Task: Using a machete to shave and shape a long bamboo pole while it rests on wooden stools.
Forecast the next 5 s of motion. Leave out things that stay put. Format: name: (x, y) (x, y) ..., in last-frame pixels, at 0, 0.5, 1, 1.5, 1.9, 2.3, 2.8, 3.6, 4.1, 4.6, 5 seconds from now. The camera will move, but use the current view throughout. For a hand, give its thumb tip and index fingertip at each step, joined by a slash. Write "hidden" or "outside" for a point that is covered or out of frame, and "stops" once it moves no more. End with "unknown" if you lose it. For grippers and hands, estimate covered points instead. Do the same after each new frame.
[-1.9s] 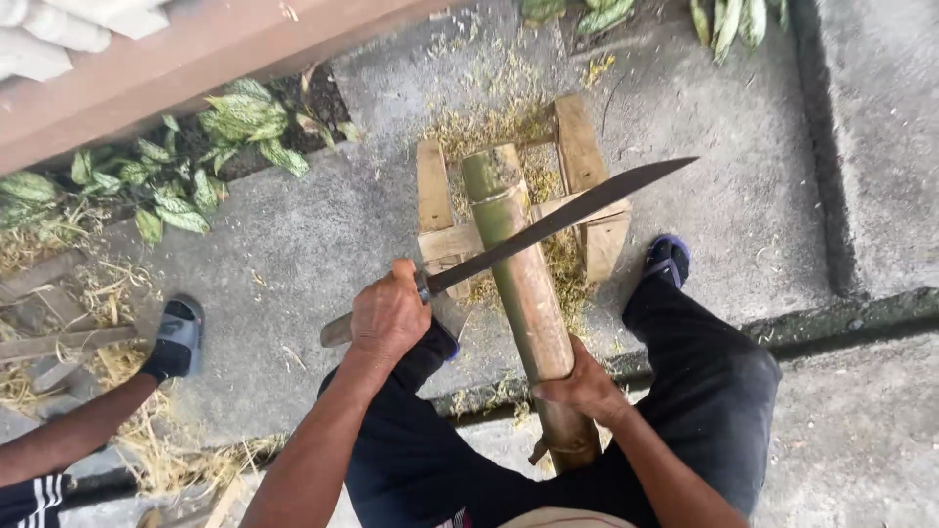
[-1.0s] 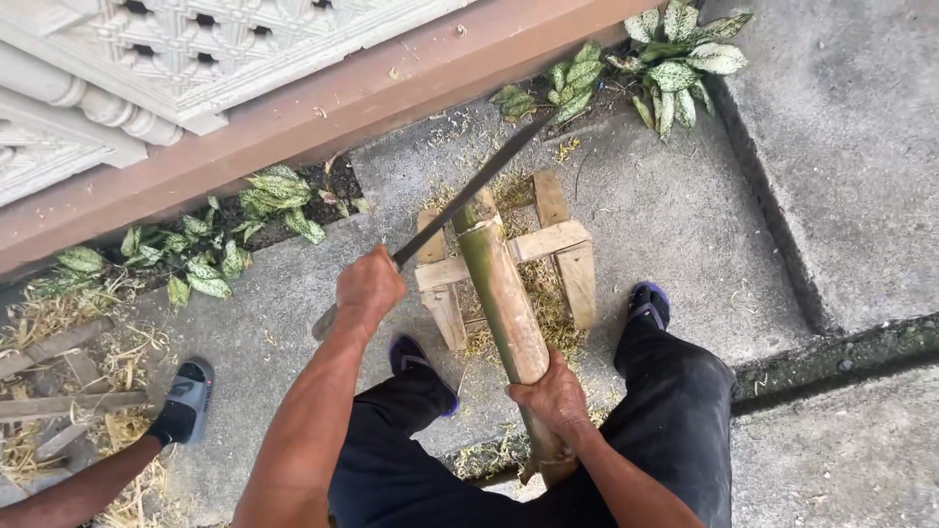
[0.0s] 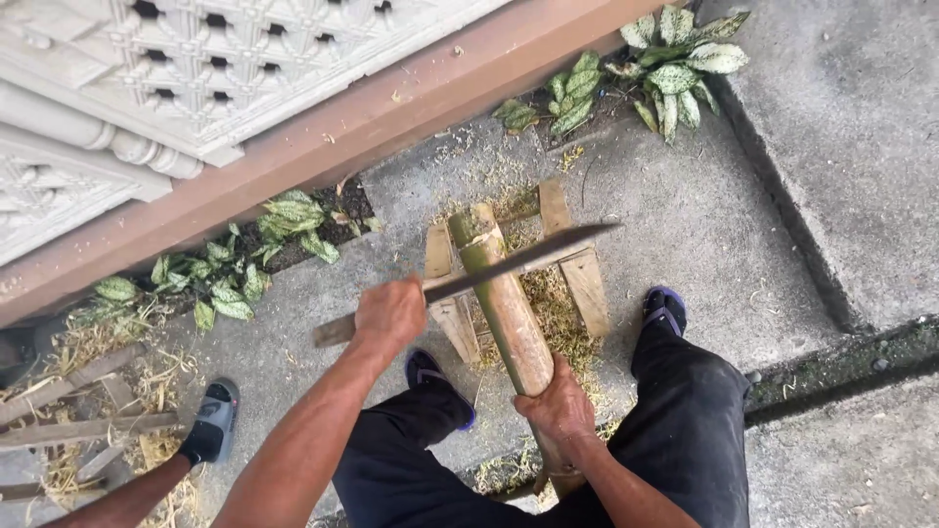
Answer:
machete with wooden handle: (469, 279) (458, 249) (487, 285) (493, 256) (494, 289) (491, 304) (453, 246) (470, 264) (453, 246) (484, 301) (476, 263)
thick bamboo pole: (522, 346) (520, 333) (527, 339) (541, 341) (544, 335) (534, 340) (536, 340) (539, 336) (532, 339) (524, 338) (528, 329)
right hand: (520, 398)/(561, 345) (517, 394)/(563, 345) (530, 396)/(567, 343) (538, 398)/(574, 351) (549, 397)/(565, 358) (526, 397)/(558, 347) (531, 396)/(563, 346) (536, 397)/(560, 347) (537, 376)/(532, 348) (510, 371)/(555, 331) (516, 357)/(552, 323)

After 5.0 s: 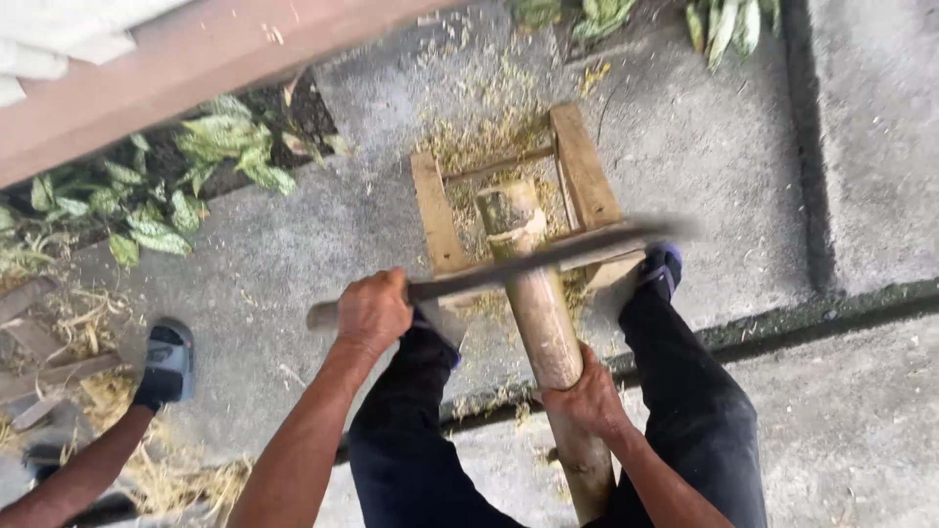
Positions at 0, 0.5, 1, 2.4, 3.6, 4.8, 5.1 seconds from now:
machete with wooden handle: (496, 273) (499, 253) (455, 257) (445, 176) (449, 200) (460, 189) (472, 192)
thick bamboo pole: (553, 352) (538, 328) (534, 303) stops
left hand: (404, 292)/(402, 288) (415, 319)/(403, 307) (388, 296)/(380, 289) (375, 219)/(369, 216) (375, 239)/(369, 231) (399, 226)/(393, 223) (398, 234)/(396, 227)
right hand: (544, 392)/(576, 340) (511, 372)/(573, 317) (517, 355)/(578, 295) (514, 374)/(564, 308) (515, 374)/(560, 309) (521, 374)/(567, 315) (519, 373)/(567, 313)

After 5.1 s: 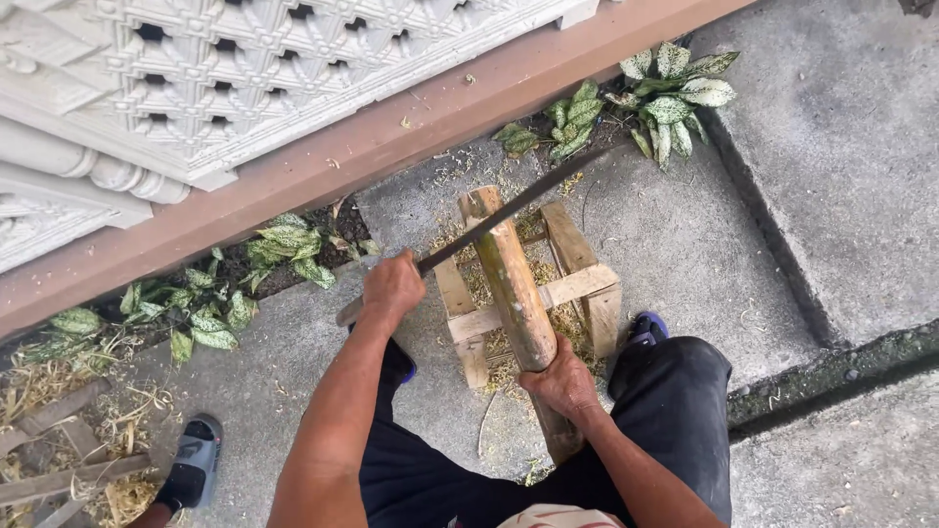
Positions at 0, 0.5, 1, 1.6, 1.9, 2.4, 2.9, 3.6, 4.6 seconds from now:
machete with wooden handle: (471, 235) (456, 234) (448, 235) (463, 247) (471, 248) (469, 277) (423, 243) (485, 265) (496, 241)
left hand: (414, 270)/(412, 267) (413, 276)/(406, 275) (400, 269)/(397, 267) (408, 285)/(398, 278) (418, 269)/(413, 267) (418, 269)/(418, 262) (396, 278)/(395, 274) (421, 282)/(424, 263) (439, 273)/(437, 267)
right hand: (521, 380)/(560, 330) (532, 387)/(538, 339) (533, 385)/(548, 339) (521, 367)/(568, 322) (528, 368)/(570, 321) (533, 358)/(566, 321) (525, 379)/(552, 345) (527, 377)/(550, 339) (525, 375)/(551, 336)

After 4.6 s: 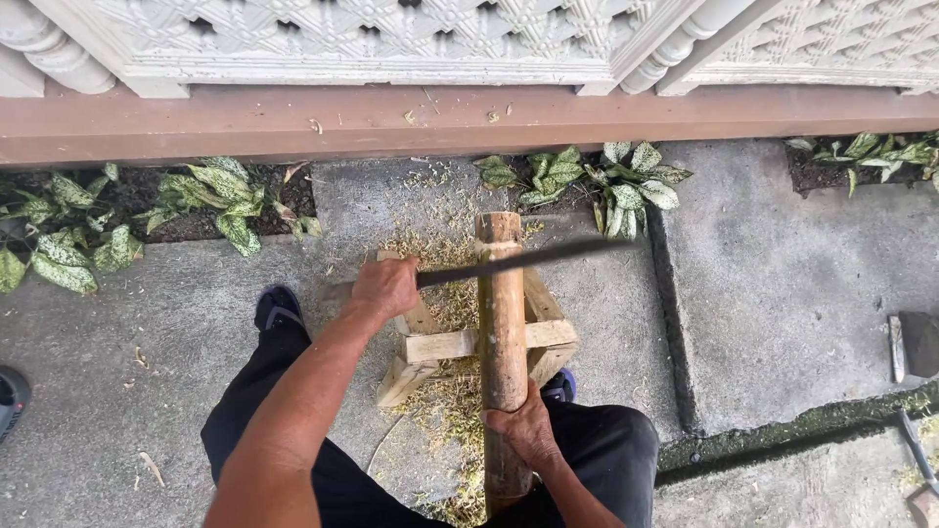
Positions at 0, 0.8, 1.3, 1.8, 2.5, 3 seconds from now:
machete with wooden handle: (478, 270) (479, 322) (474, 257) (473, 295) (465, 256) (486, 311)
thick bamboo pole: (503, 364) (505, 369) (506, 369) (496, 370) (490, 378) (498, 360)
left hand: (411, 284)/(408, 276) (415, 306)/(413, 297) (418, 270)/(411, 263) (405, 282)/(406, 269) (401, 262)/(395, 258) (410, 294)/(410, 289)
right hand: (484, 416)/(510, 380) (489, 415)/(510, 383) (494, 420)/(526, 384) (486, 421)/(521, 384) (478, 424)/(491, 393) (473, 407)/(521, 378)

